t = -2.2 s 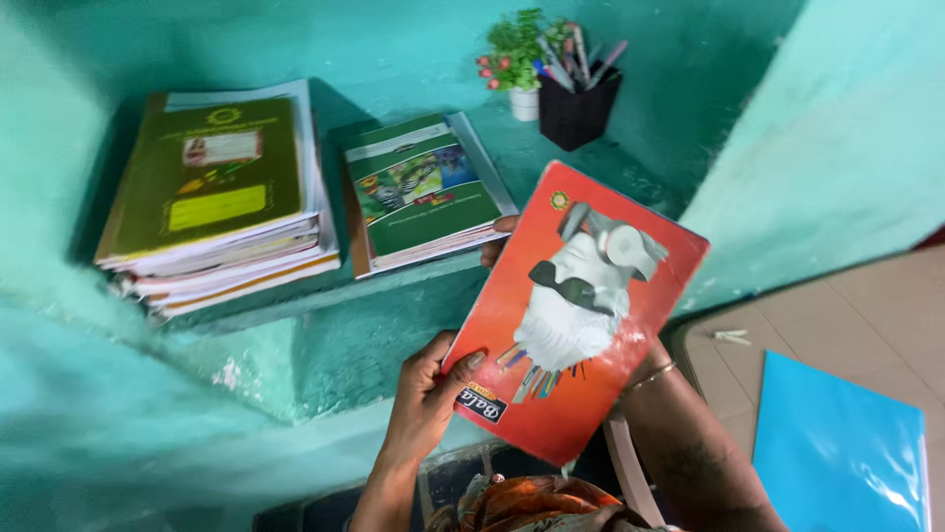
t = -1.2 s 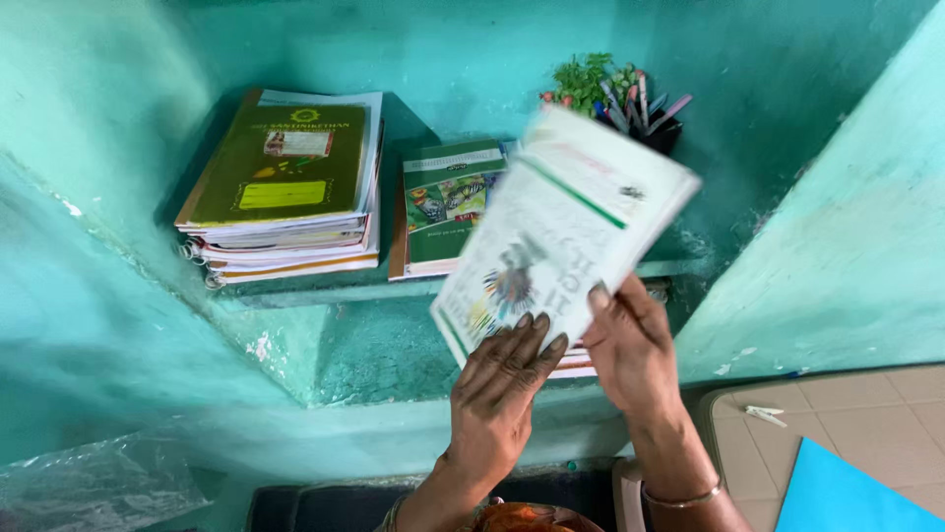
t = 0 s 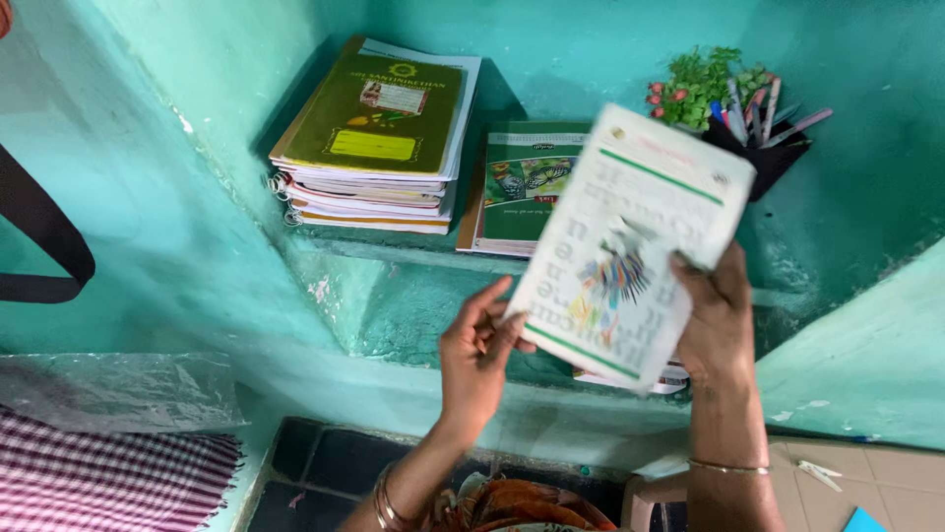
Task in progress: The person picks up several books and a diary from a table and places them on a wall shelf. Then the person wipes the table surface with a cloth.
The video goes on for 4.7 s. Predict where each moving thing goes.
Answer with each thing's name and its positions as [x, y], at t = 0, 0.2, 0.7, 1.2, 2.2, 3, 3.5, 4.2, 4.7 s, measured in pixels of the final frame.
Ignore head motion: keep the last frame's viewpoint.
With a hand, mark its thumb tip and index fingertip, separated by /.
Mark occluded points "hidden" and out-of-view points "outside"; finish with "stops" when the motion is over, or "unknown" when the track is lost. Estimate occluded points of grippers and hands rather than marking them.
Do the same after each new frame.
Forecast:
notebook with red front and white back cover: [629, 247] [591, 180] [563, 181] [554, 183] [546, 182] [548, 181] [550, 172] [550, 172] hidden
left hand: [521, 321]/[512, 282] [500, 260]/[484, 225] [511, 227]/[499, 205] [455, 201]/[467, 186] [497, 171]/[495, 165] [507, 187]/[492, 160] [476, 158]/[464, 148] [547, 410]/[548, 392] outside
right hand: [676, 266]/[693, 231] [624, 221]/[674, 156] [601, 200]/[611, 165] [606, 185]/[612, 165] [590, 169]/[601, 168] [582, 177]/[604, 168] [642, 199]/[646, 190] [727, 438]/[705, 400] outside

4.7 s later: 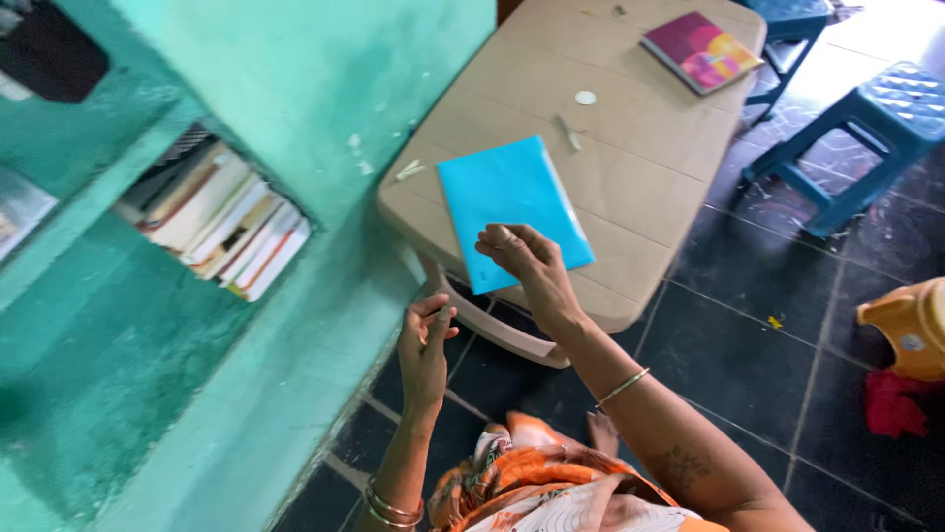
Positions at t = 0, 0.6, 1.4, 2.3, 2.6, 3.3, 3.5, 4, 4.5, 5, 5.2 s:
magenta and yellow LIC diary: [700, 52] [700, 52] [700, 52] [718, 70] [715, 67] [745, 31] outside outside outside outside outside
left hand: [441, 313]/[442, 301] [733, 245]/[729, 237] [726, 59]/[714, 63] [701, 86]/[681, 105] [694, 87]/[667, 109] [755, 12]/[733, 38] outside/[739, 6] outside outside outside outside
right hand: [506, 234]/[488, 233] [895, 173]/[861, 171] outside [733, 46]/[732, 27] [740, 27]/[729, 29] [745, 7]/[732, 20] outside outside outside outside outside

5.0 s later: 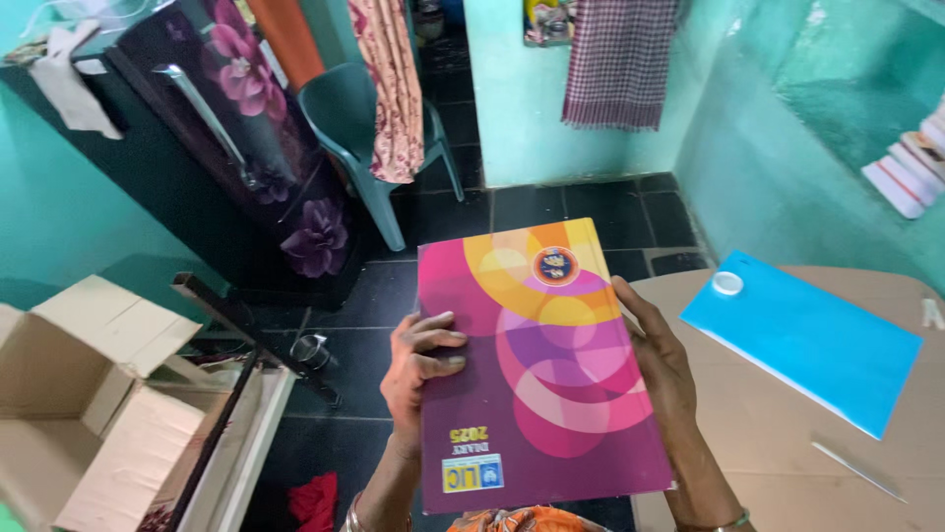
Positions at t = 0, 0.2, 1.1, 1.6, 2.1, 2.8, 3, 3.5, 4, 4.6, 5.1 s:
magenta and yellow LIC diary: [534, 362] [431, 347] [448, 205] [492, 125] [538, 90] [675, 88] [710, 88] [785, 82] [829, 78] [765, 117] [805, 138]
left hand: [480, 376]/[456, 369] [376, 365]/[359, 360] [355, 202]/[388, 195] [440, 132]/[446, 122] [482, 63]/[495, 60] [600, 33]/[617, 43] [628, 20]/[651, 38] [684, 6]/[716, 15] outside outside outside
right hand: [631, 330]/[621, 290] [494, 325]/[501, 272] [467, 184]/[496, 152] [513, 87]/[532, 69] [549, 47]/[570, 39] [681, 36]/[702, 32] [721, 30]/[739, 29] [792, 20]/[806, 23] [825, 32]/[833, 28] [767, 75]/[790, 78] [824, 89]/[826, 102]

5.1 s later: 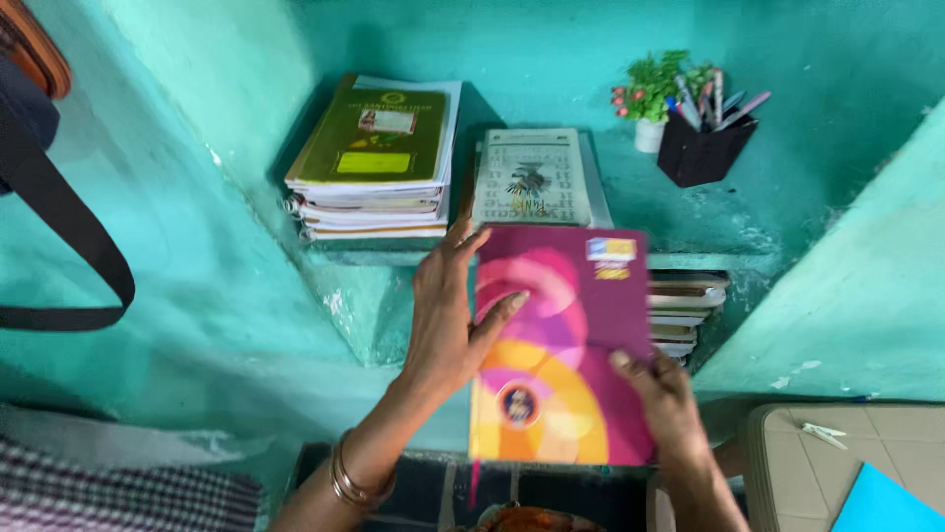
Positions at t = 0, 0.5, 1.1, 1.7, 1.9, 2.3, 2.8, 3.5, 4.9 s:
magenta and yellow LIC diary: [561, 346] [610, 270] [548, 183] [542, 195] [540, 195] [523, 187] [544, 164] stops
blue plastic envelope folder: [883, 505] [883, 505] [883, 505] [883, 505] [883, 505] [883, 505] [883, 505] [883, 505] outside
left hand: [518, 300]/[479, 232] [546, 367]/[514, 283] [471, 228]/[456, 185] [470, 227]/[455, 190] [473, 229]/[457, 193] [485, 241]/[456, 204] [577, 370]/[551, 320] outside outside
right hand: [615, 357]/[606, 348] [658, 285]/[653, 272] [574, 166]/[578, 168] [572, 179]/[580, 168] [594, 169]/[593, 171] [640, 223]/[628, 215] [709, 332]/[692, 320] outside outside

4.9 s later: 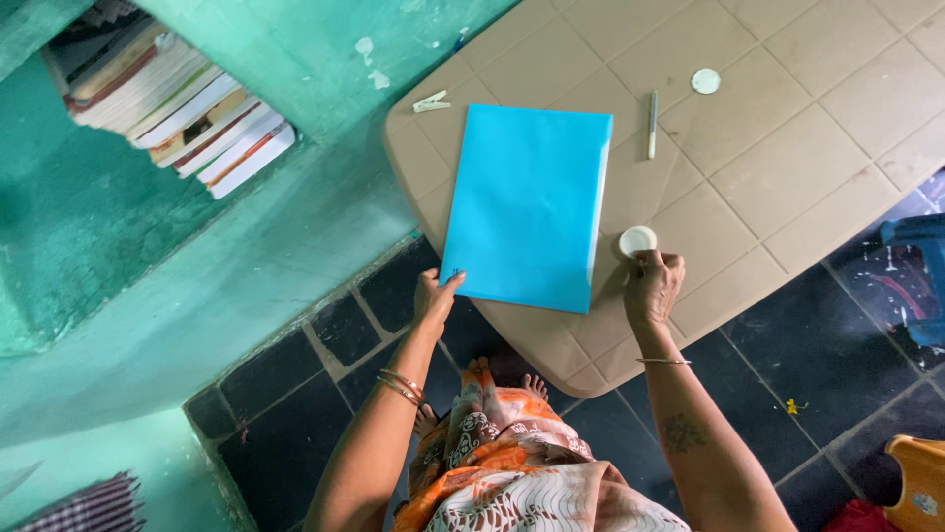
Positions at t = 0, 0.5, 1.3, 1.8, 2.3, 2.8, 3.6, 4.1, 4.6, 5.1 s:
blue plastic envelope folder: [527, 207] [539, 160] [500, 254] [285, 415] outside outside outside outside outside outside
white round jar lid: [638, 241] [647, 258] [647, 258] [647, 258] hidden hidden hidden hidden hidden hidden
left hand: [462, 274]/[441, 273] [507, 302]/[519, 298] [318, 365]/[323, 366] outside outside outside outside outside outside outside
right hand: [633, 260]/[635, 252] [609, 246]/[607, 244] [577, 225]/[528, 220] [350, 357]/[311, 342] [60, 445]/[57, 417] outside/[24, 212] [78, 86]/[62, 61] outside outside outside

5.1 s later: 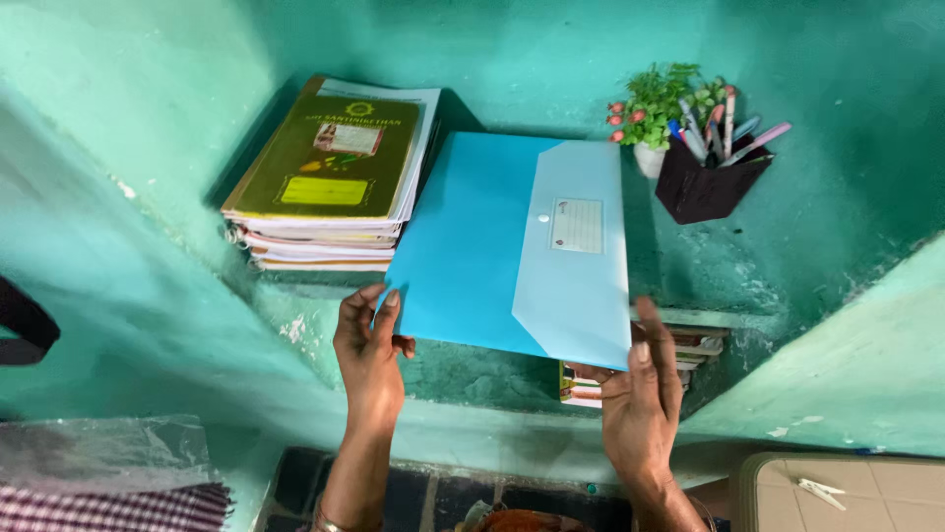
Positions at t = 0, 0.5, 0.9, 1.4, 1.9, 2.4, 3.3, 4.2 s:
left hand: [389, 297]/[382, 291] [427, 336]/[389, 295] [433, 341]/[393, 303] [441, 351]/[402, 310] [435, 358]/[403, 324] [416, 347]/[398, 325] [405, 355]/[389, 332] [442, 344]/[425, 318]
right hand: [641, 348]/[638, 301] [648, 315]/[631, 279] [651, 322]/[646, 287] [648, 336]/[659, 292] [659, 338]/[665, 294] [624, 343]/[649, 293] [587, 334]/[606, 282] [613, 331]/[634, 284]

